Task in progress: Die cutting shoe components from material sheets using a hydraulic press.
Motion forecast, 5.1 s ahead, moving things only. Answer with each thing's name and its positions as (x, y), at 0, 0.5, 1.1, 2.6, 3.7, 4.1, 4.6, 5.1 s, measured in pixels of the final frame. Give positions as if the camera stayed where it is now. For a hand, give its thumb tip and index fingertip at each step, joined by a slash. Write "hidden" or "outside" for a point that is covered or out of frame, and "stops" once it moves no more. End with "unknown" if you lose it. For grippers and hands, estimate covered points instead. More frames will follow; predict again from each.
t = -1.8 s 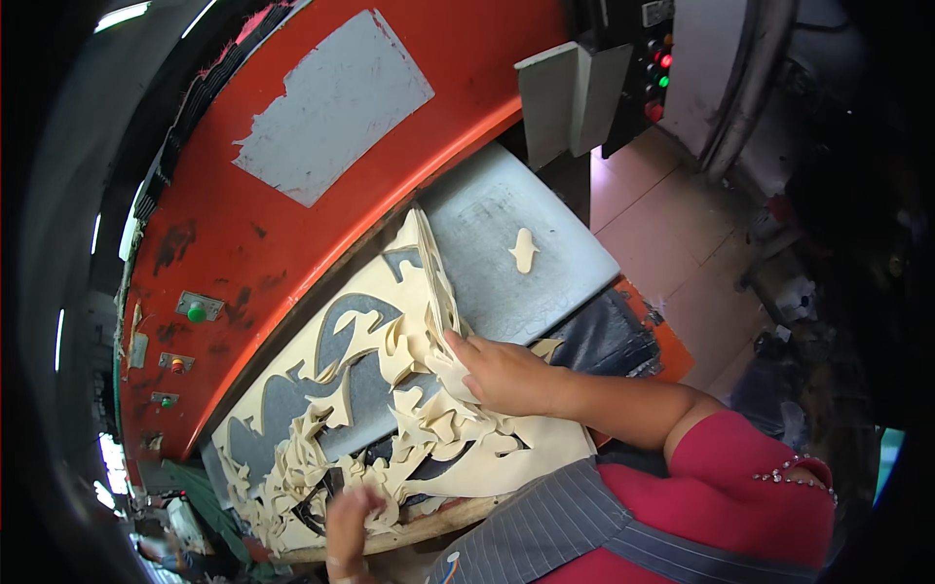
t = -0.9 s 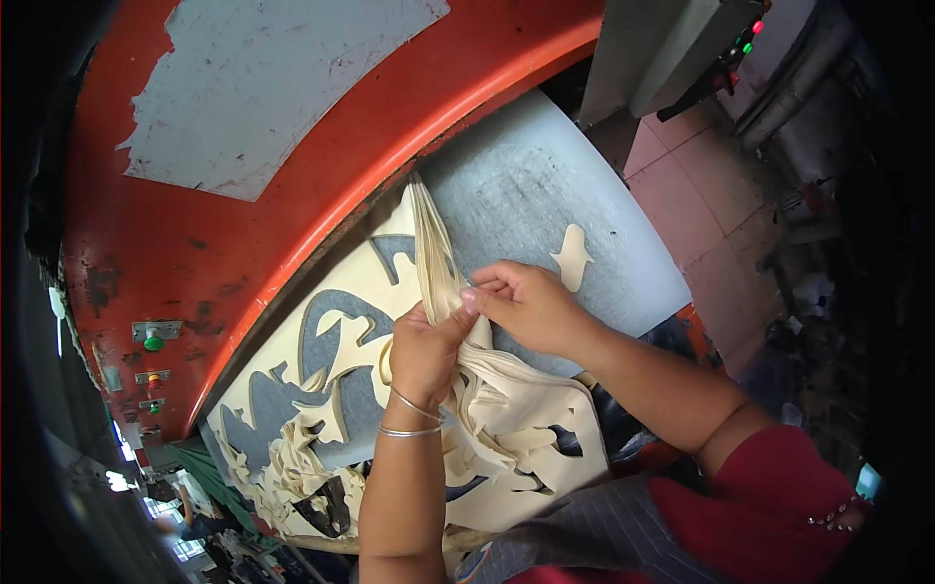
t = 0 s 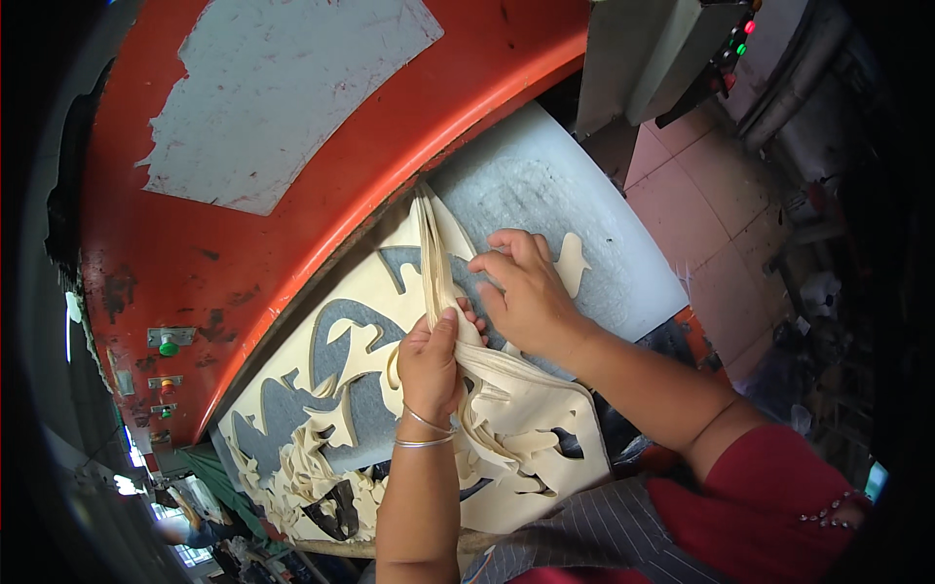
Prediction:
left hand: (451, 309)/(466, 301) (460, 310)/(466, 304) (451, 311)/(461, 303) (475, 311)/(471, 303) (441, 302)/(465, 299) (460, 304)/(480, 313) (445, 306)/(475, 303) (451, 305)/(477, 304)
right hand: (489, 285)/(480, 262) (455, 307)/(462, 303) (465, 294)/(466, 295) (472, 286)/(477, 292) (484, 265)/(491, 260) (456, 278)/(465, 294) (462, 278)/(460, 290) (470, 279)/(465, 289)

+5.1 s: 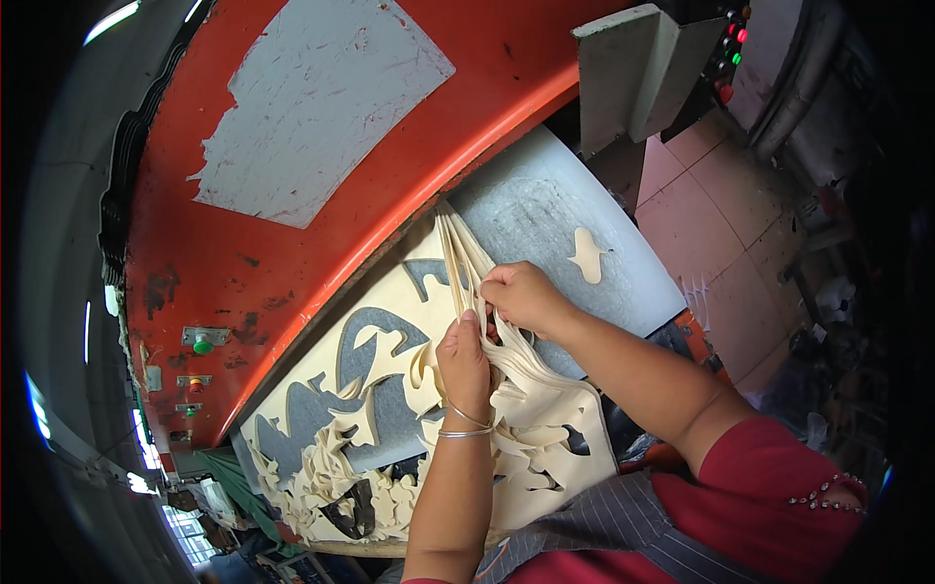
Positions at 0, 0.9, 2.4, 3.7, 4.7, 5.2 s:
right hand: (484, 290)/(480, 299) (498, 277)/(497, 278) (465, 296)/(468, 301) (469, 291)/(476, 288) (514, 252)/(519, 252) (473, 303)/(477, 302)

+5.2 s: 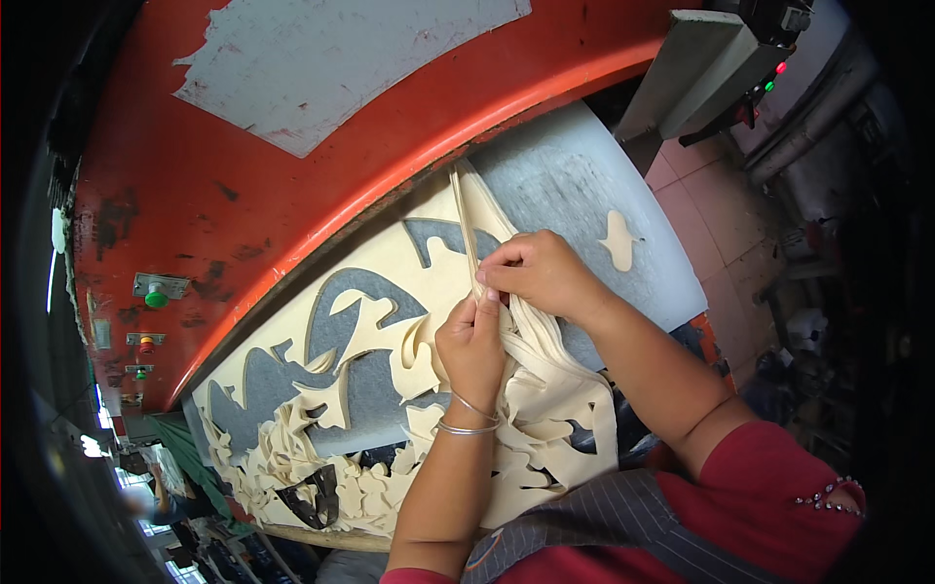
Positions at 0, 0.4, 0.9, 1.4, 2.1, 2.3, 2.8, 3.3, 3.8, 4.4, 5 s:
layered cream material sheets: (413, 302) (415, 302) (416, 303) (417, 302) (419, 303) (414, 304) (417, 302) (420, 302) (419, 297) (416, 295) (304, 361)
left hand: (491, 293)/(500, 294) (493, 296)/(499, 288) (489, 297)/(503, 296) (493, 298)/(498, 287) (495, 298)/(502, 287) (484, 297)/(492, 286) (499, 298)/(493, 278) (498, 297)/(493, 277) (491, 299)/(499, 300) (473, 295)/(483, 298) (545, 402)/(535, 360)
right hand: (485, 276)/(486, 275) (490, 272)/(488, 270) (483, 272)/(483, 277) (487, 272)/(487, 274) (499, 263)/(496, 266) (529, 253)/(530, 251) (488, 274)/(493, 273) (495, 265)/(492, 267) (510, 265)/(511, 268) (520, 260)/(525, 254) (528, 251)/(513, 228)

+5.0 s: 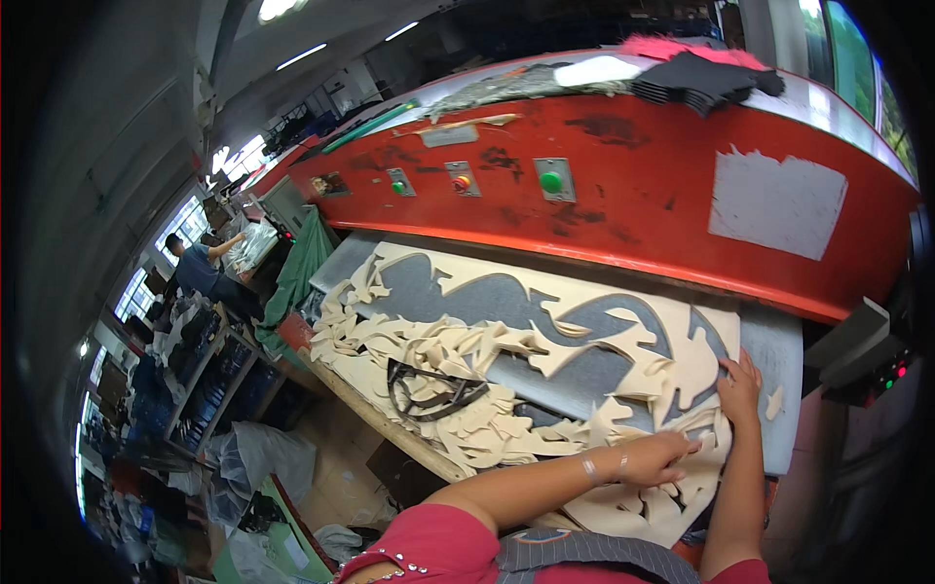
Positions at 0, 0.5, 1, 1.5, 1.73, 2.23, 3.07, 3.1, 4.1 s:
layered cream material sheets: (548, 318) (538, 313) (596, 322) (571, 309) (541, 295) (502, 301) (533, 320) (529, 316) (359, 271)
curved steel cutting die: (431, 390) (431, 390) (431, 390) (431, 390) (431, 390) (431, 390) (431, 390) (431, 390) (395, 393)
left hand: (678, 463)/(689, 437) (410, 294)/(418, 294) (454, 241)/(458, 250) (451, 251)/(459, 254) (446, 258)/(445, 260) (439, 301)/(439, 301) (427, 298)/(417, 299) (432, 298)/(421, 301) (389, 311)/(397, 295)
right hand: (721, 383)/(722, 365) (758, 354)/(764, 337) (688, 327)/(721, 336) (673, 318)/(704, 328) (677, 337)/(713, 352) (710, 404)/(739, 413) (688, 375)/(724, 385) (695, 379)/(730, 388) (387, 443)/(414, 442)

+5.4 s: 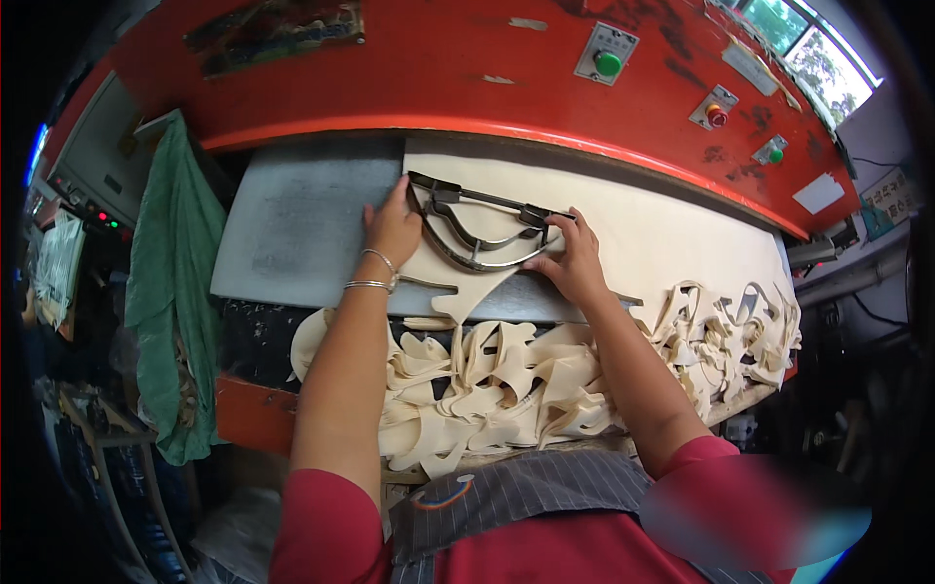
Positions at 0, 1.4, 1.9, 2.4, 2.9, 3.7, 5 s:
curved steel cutting die: (482, 223) hidden hidden hidden (469, 208) (501, 252) (655, 278)
sliding press table with gray cutting board: (519, 299) (519, 299) (517, 348) (562, 314) (520, 265) stops
stack of cut cream shoe pieces: hidden hidden hidden hidden (468, 205) (492, 261) (476, 308)
left hand: (411, 216)/(404, 175) (665, 184)/(649, 196) (538, 414)/(519, 421) (506, 393)/(493, 401) (460, 257)/(437, 245) (471, 262)/(407, 239) (452, 328)/(468, 347)
right hand: (528, 267)/(551, 218) (799, 199)/(806, 209) (666, 423)/(663, 388) (580, 428)/(587, 398) (500, 257)/(495, 242) (579, 291)/(580, 287) (620, 326)/(602, 282)

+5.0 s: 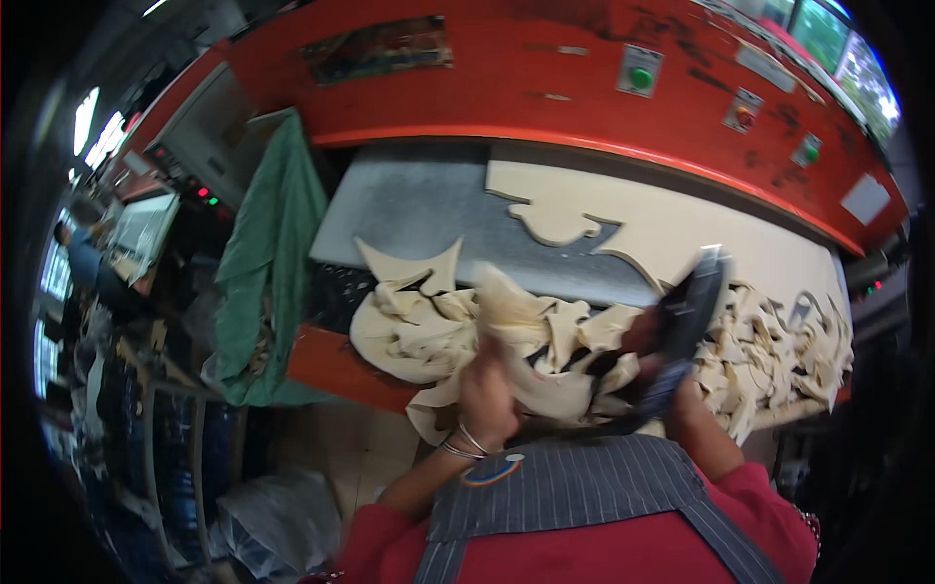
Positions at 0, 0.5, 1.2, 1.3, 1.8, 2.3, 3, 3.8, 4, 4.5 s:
curved steel cutting die: (675, 343) (685, 265) (620, 214) (587, 203) (597, 214) (601, 214) (604, 215) (608, 227) hidden hidden
sliding press table with gray cutting board: (570, 277) (570, 277) (570, 277) (570, 277) (570, 277) (570, 277) (570, 277) (652, 282) (686, 319) (654, 356)
stack of cut cream shoe pieces: (519, 336) (354, 246) hidden hidden hidden hidden hidden hidden hidden hidden
left hand: (497, 347)/(513, 357) (296, 224)/(328, 211) (439, 239)/(435, 226) (493, 227)/(489, 216) (525, 240)/(518, 234) (531, 260)/(517, 237) (532, 262)/(519, 235) (525, 234)/(511, 207) (652, 228)/(653, 227) (557, 391)/(543, 395)
right hand: (635, 372)/(637, 327) (699, 272)/(695, 285) (649, 250)/(669, 213) (621, 236)/(644, 201) (645, 265)/(655, 230) (648, 265)/(659, 231) (651, 272)/(659, 236) (719, 353)/(725, 326) (876, 308)/(878, 272) (673, 422)/(689, 396)

